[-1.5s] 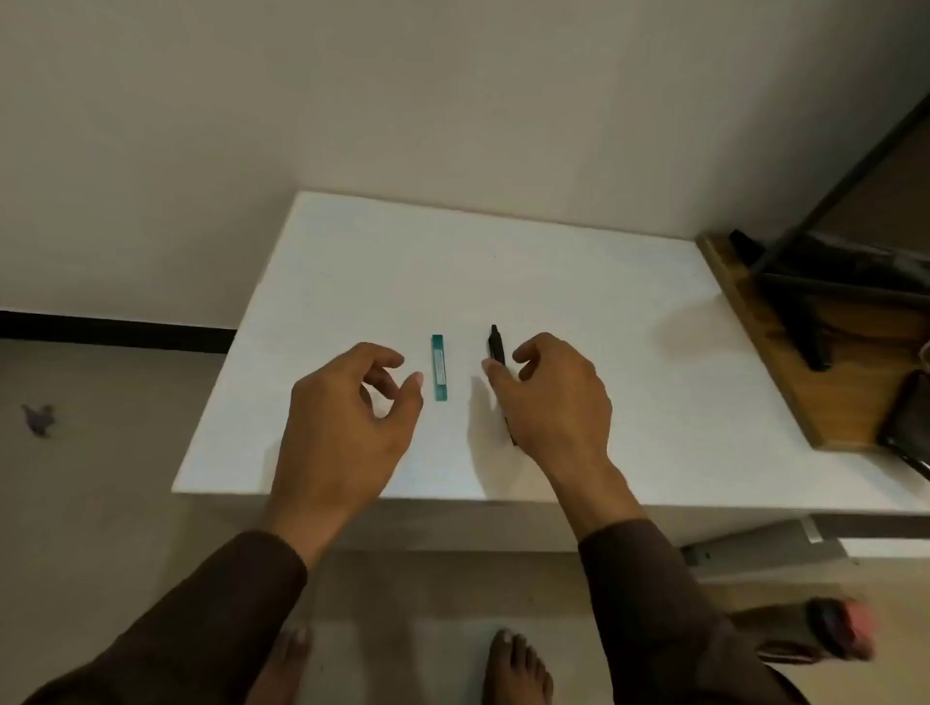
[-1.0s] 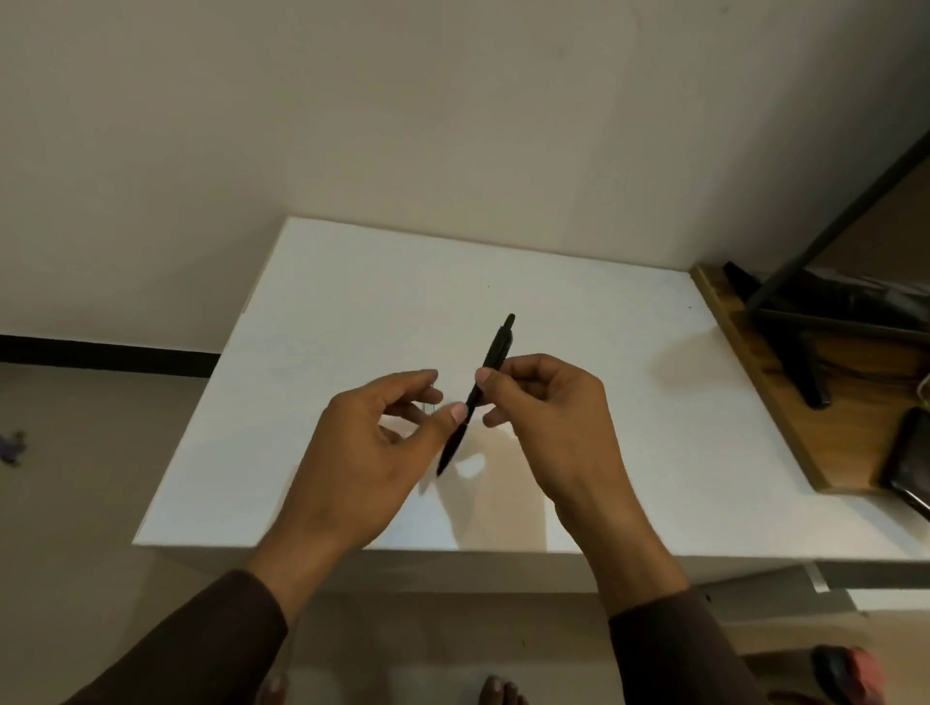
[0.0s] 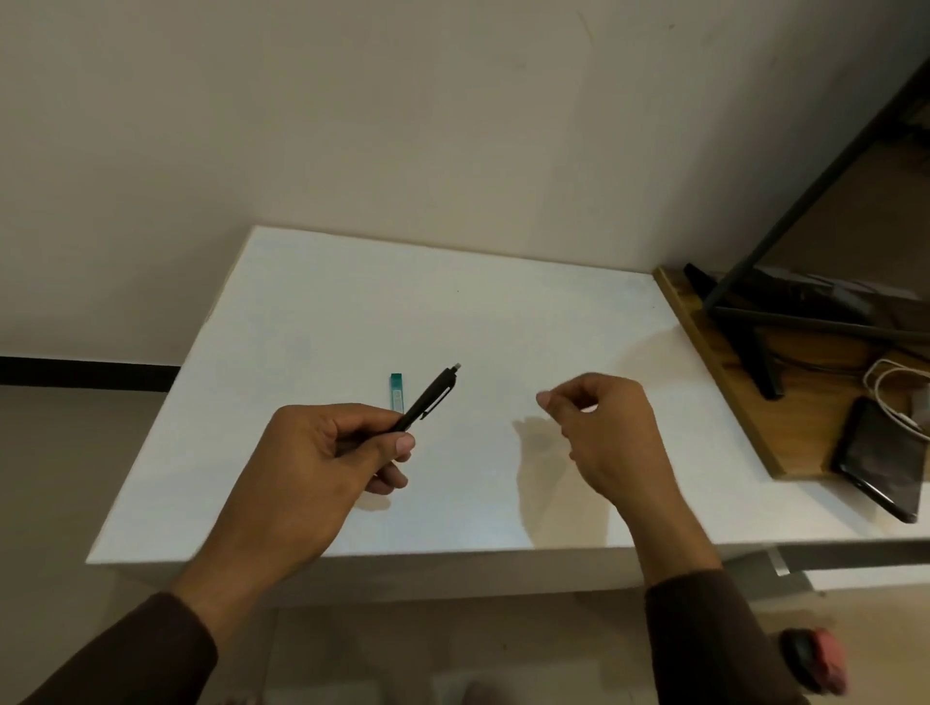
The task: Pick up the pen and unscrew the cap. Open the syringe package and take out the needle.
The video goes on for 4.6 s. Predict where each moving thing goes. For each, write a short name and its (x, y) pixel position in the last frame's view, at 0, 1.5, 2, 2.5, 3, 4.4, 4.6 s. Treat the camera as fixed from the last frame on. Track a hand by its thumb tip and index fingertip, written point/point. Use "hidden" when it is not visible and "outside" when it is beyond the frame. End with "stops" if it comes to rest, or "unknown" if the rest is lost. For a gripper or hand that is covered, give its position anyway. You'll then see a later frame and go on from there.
black mechanical pencil: (401, 426) (394, 430) (398, 440) (413, 434) (465, 448) hidden (460, 459)
tiny gray pencil eraser: (458, 366) hidden (514, 442) hidden hidden hidden hidden
translucent teal lead case: (397, 398) (397, 398) (397, 398) (397, 398) (397, 398) (374, 398) (388, 396)
small teal lead case cap: (395, 378) (395, 378) (395, 378) (395, 378) (395, 378) (361, 373) (341, 353)
left hand: (397, 438)/(410, 429) (395, 435)/(406, 437) (408, 434)/(408, 451) (425, 435)/(428, 438) (357, 409)/(358, 424) (339, 372)/(354, 371) (325, 357)/(337, 353)
right hand: (546, 389)/(547, 400) (569, 387)/(560, 395) (519, 407)/(531, 430) (430, 397)/(430, 408) (461, 411)/(466, 432) (389, 401)/(382, 400) (401, 399)/(395, 396)

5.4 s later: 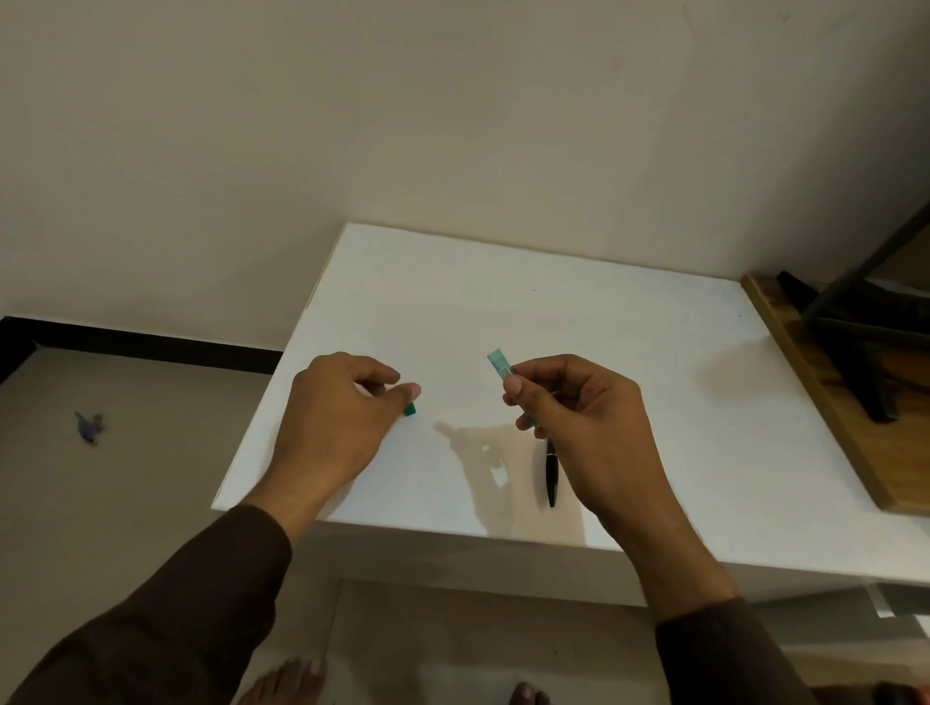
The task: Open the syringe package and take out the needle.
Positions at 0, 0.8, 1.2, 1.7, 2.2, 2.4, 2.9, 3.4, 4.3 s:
translucent teal lead case: (507, 374) (524, 378) (533, 376) (510, 373) (510, 373) (505, 377) (505, 377) (508, 372) (507, 365)
thin pencil lead: hidden hidden (478, 368) (473, 357) (470, 355) (469, 361) (467, 358) (470, 349) (470, 341)
left hand: (414, 379)/(404, 376) (469, 391)/(486, 390) (458, 369)/(471, 370) (446, 352)/(461, 354) (442, 355)/(454, 358) (447, 358)/(456, 362) (439, 347)/(451, 356) (441, 337)/(450, 348) (444, 323)/(448, 331)
right hand: (515, 379)/(510, 378) (512, 370)/(507, 365) (527, 369)/(520, 363) (522, 376)/(519, 365) (522, 376)/(519, 365) (518, 380)/(513, 368) (517, 381)/(512, 368) (520, 374)/(515, 360) (521, 370)/(508, 347)

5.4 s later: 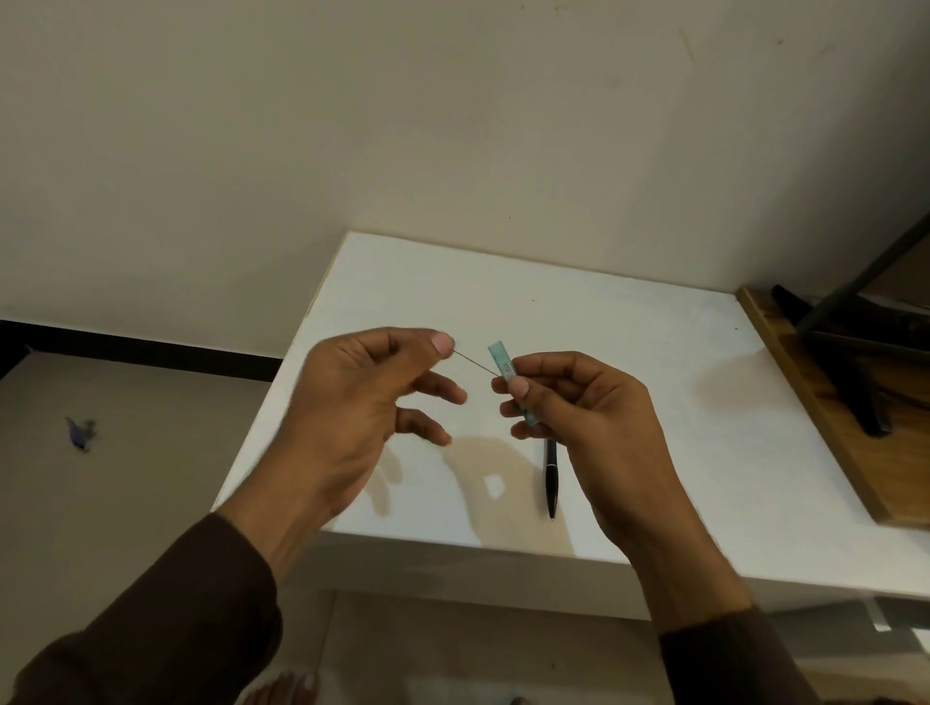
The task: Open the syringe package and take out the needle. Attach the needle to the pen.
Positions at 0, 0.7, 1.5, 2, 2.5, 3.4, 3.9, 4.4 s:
translucent teal lead case: (513, 382) (473, 387) (470, 401) (407, 383) (337, 392) (444, 407) (441, 423) (441, 427)
small teal lead case cap: (408, 417) (408, 417) (408, 417) (408, 417) (406, 414) (466, 353) (454, 367) (461, 377)
thin pencil lead: (472, 360) hidden hidden (438, 370) (369, 380) (476, 413) (467, 434) (470, 440)
left hand: (445, 345)/(455, 354) (452, 352)/(465, 370) (466, 384)/(480, 362) (406, 368)/(421, 346) (337, 378)/(352, 356) (446, 384)/(461, 364) (447, 398)/(457, 386) (448, 408)/(459, 395)
right hand: (521, 381)/(513, 364) (480, 397)/(485, 383) (498, 363)/(478, 374) (484, 357)/(467, 370) (413, 405)/(410, 393) (481, 354)/(476, 346) (472, 366)/(467, 361) (478, 372)/(471, 371)

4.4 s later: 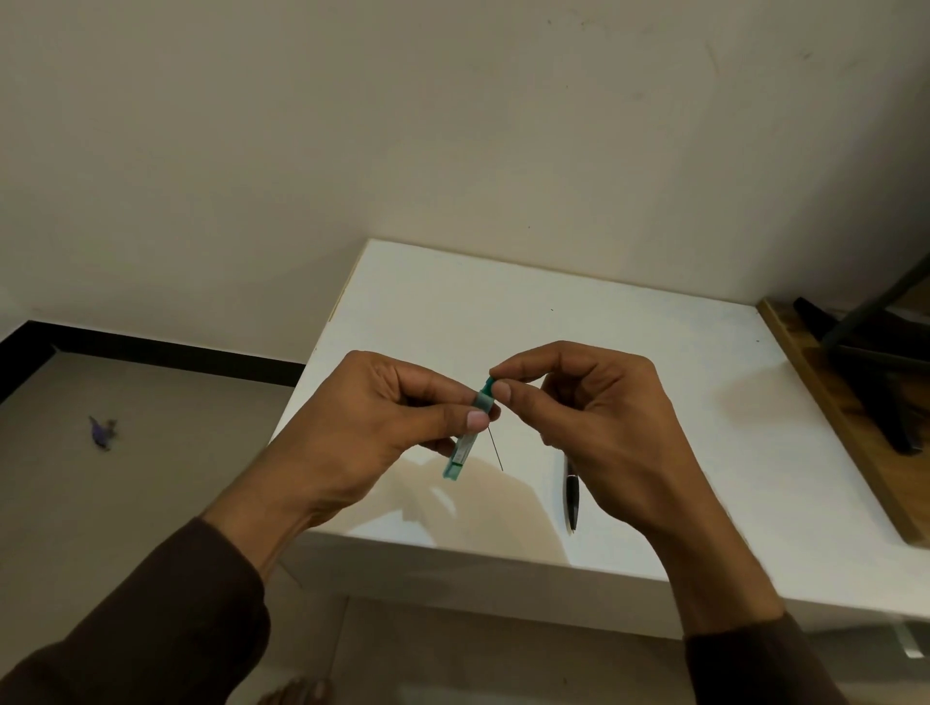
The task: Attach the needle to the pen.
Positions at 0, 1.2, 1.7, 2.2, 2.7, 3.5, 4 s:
black mechanical pencil: (573, 491) (573, 491) (573, 491) (573, 491) (573, 491) (573, 491) (590, 462)
translucent teal lead case: (468, 435) (448, 416) (413, 410) (421, 430) (428, 438) (441, 458) (441, 458)
small teal lead case cap: (490, 385) (465, 365) (419, 366) (432, 398) (422, 403) stops
thin pencil lead: (496, 448) (479, 433) (515, 385) (545, 388) (538, 389) (712, 383) (716, 384)
left hand: (474, 415)/(485, 403) (463, 392)/(470, 377) (420, 385)/(417, 377) (433, 401)/(417, 417) (433, 410)/(414, 426) (582, 458)/(560, 474) (577, 441)/(560, 465)
right hand: (505, 381)/(498, 380) (481, 413)/(477, 425) (522, 401)/(517, 406) (552, 403)/(547, 411) (547, 404)/(541, 413) (708, 401)/(699, 398) (710, 400)/(704, 401)

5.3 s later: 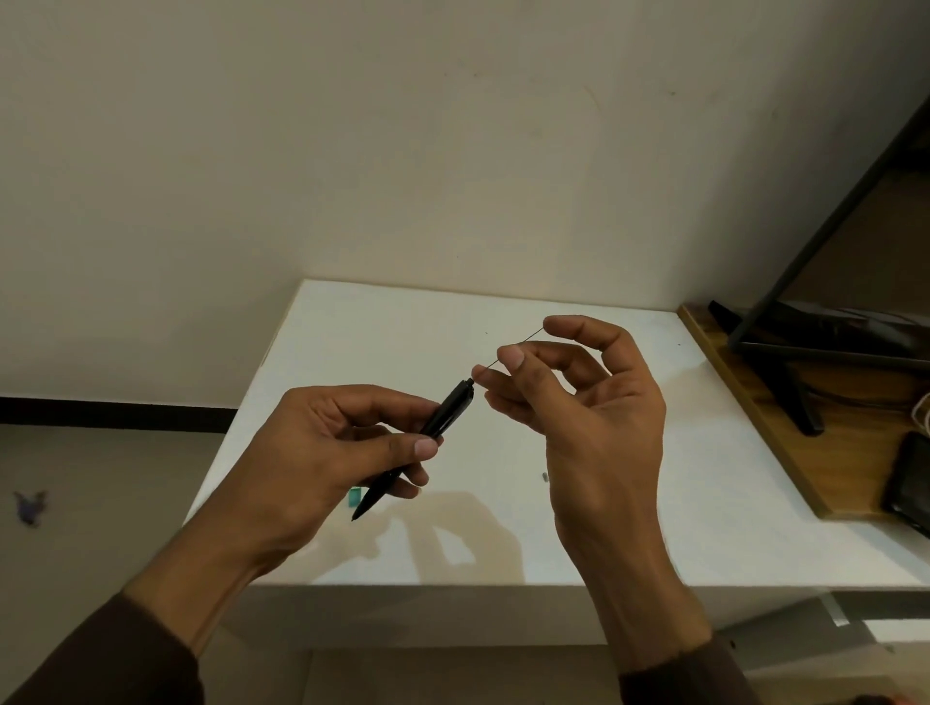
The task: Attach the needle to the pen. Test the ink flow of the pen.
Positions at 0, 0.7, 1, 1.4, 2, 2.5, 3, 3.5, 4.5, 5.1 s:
black mechanical pencil: (417, 446) (414, 445) (414, 440) (413, 442) (413, 440) (409, 441) (410, 449) (399, 451) (404, 444) (405, 447)
tiny gray pencil eraser: (545, 477) (545, 477) (545, 477) (545, 477) (545, 477) (545, 477) (545, 477) (525, 447) (468, 362) (468, 375)
right hand: (512, 357)/(541, 328) (505, 359)/(535, 332) (496, 366)/(523, 337) (489, 369)/(512, 343) (490, 373)/(492, 362) (492, 385)/(477, 369) (594, 393)/(590, 390) (549, 467)/(541, 467) (492, 359)/(477, 359) (484, 372)/(469, 373)

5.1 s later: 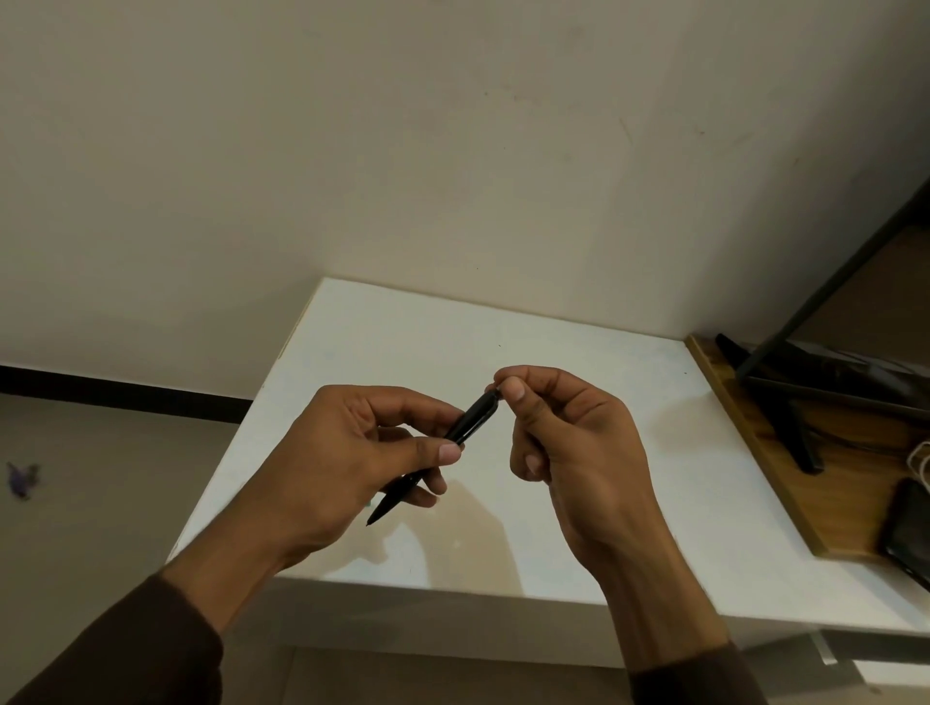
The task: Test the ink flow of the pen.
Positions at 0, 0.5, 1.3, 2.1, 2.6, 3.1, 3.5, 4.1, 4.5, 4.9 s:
black mechanical pencil: (436, 452) (437, 455) (444, 462) (430, 448) (443, 454) (440, 456) (445, 457) (436, 443) (558, 394) (577, 401)
small black pencil end cap: hidden hidden hidden hidden (517, 387) (503, 398) (511, 400) (505, 385) (633, 341) (659, 357)
left hand: (449, 446)/(466, 419) (454, 446)/(466, 421) (458, 452)/(477, 429) (439, 444)/(454, 422) (454, 449)/(471, 424) (454, 452)/(470, 428) (457, 449)/(474, 427) (447, 434)/(462, 410) (412, 383)/(430, 399) (381, 374)/(414, 403)
right hand: (509, 385)/(495, 385) (503, 404)/(487, 405) (518, 417)/(490, 412) (535, 478)/(538, 486) (537, 382)/(520, 370) (518, 396)/(499, 389) (508, 399)/(471, 397) (497, 392)/(459, 391) (622, 328)/(587, 357) (658, 349)/(615, 390)

